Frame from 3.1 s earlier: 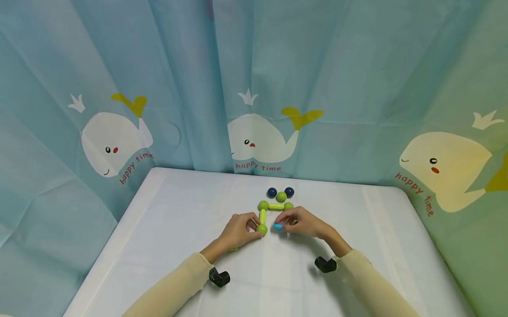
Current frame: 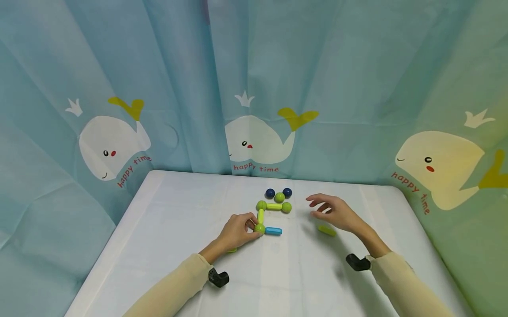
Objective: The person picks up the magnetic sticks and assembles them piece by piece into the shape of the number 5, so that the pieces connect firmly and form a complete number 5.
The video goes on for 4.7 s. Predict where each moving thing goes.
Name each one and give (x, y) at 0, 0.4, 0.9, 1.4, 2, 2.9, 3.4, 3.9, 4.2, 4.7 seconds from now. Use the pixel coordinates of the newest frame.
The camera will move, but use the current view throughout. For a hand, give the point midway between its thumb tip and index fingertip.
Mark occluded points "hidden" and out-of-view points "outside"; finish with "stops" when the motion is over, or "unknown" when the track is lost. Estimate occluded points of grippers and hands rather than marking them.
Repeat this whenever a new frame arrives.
dark blue magnetic ball: (287, 193) (287, 193) (287, 193) (287, 193) (287, 192) (292, 194) (297, 199) (300, 207) (298, 213) (291, 225)
right hand: (318, 207) (311, 195) (302, 190) (298, 190) (298, 191) (302, 193) (307, 199) (310, 208) (307, 214) (301, 226)

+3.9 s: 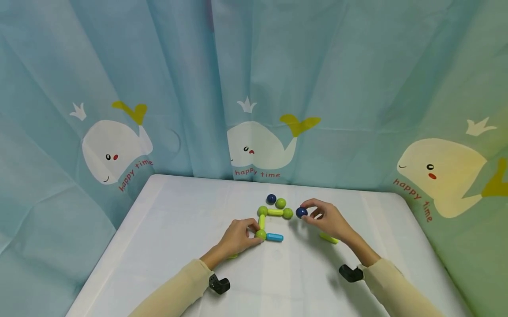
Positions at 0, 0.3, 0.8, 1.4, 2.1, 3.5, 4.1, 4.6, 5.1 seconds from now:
dark blue magnetic ball: (302, 212) (299, 219) (293, 230) (290, 236) stops
right hand: (311, 213) (308, 220) (302, 231) (299, 237) (298, 239) (312, 229) (327, 225) (333, 233) (334, 235)

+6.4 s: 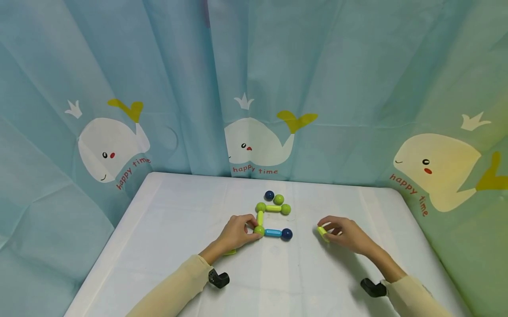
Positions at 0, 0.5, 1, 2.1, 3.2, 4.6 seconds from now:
lime green magnetic stick: (324, 234) (320, 241) (310, 248) (293, 249) (289, 249) (288, 250)
right hand: (331, 231) (327, 238) (317, 244) (301, 245) (297, 246) (297, 248)

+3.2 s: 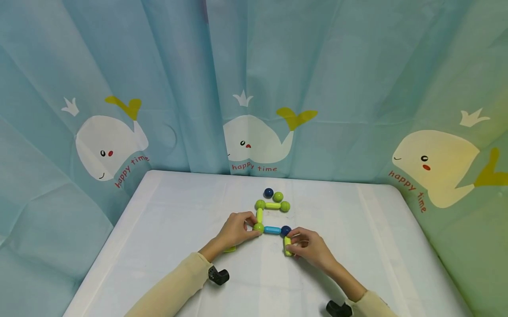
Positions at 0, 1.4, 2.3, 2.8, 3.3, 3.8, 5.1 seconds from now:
right hand: (296, 243) (296, 246) (309, 237) (318, 221) (311, 202) (298, 192) (288, 195)

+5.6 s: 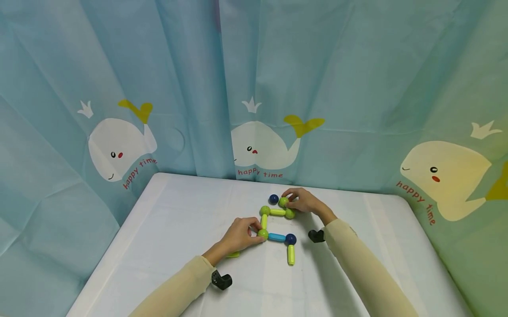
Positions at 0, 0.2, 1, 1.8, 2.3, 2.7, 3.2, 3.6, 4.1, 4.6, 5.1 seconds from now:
lime green magnetic ball: (284, 202) (284, 202) (298, 202) (307, 226) (301, 250) (296, 263) (293, 266) (283, 272) (273, 277) (279, 276) (295, 271)
right hand: (294, 202) (294, 202) (307, 202) (316, 227) (311, 250) (306, 264) (306, 267) (298, 268) (282, 278) (288, 276) (305, 272)

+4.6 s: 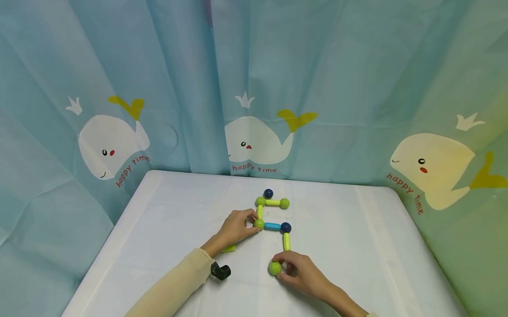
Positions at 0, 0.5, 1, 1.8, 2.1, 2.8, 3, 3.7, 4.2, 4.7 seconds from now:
lime green magnetic ball: (275, 269) (290, 263) (291, 262) (292, 262) (292, 262) (293, 263) (292, 263) (287, 258) stops
left hand: (269, 225) (270, 226) (274, 222) (296, 242) (298, 245) (300, 245) (300, 245) (299, 244) (298, 244) (294, 240)
right hand: (284, 268) (300, 263) (300, 262) (301, 264) (301, 264) (302, 264) (302, 264) (297, 260) stops

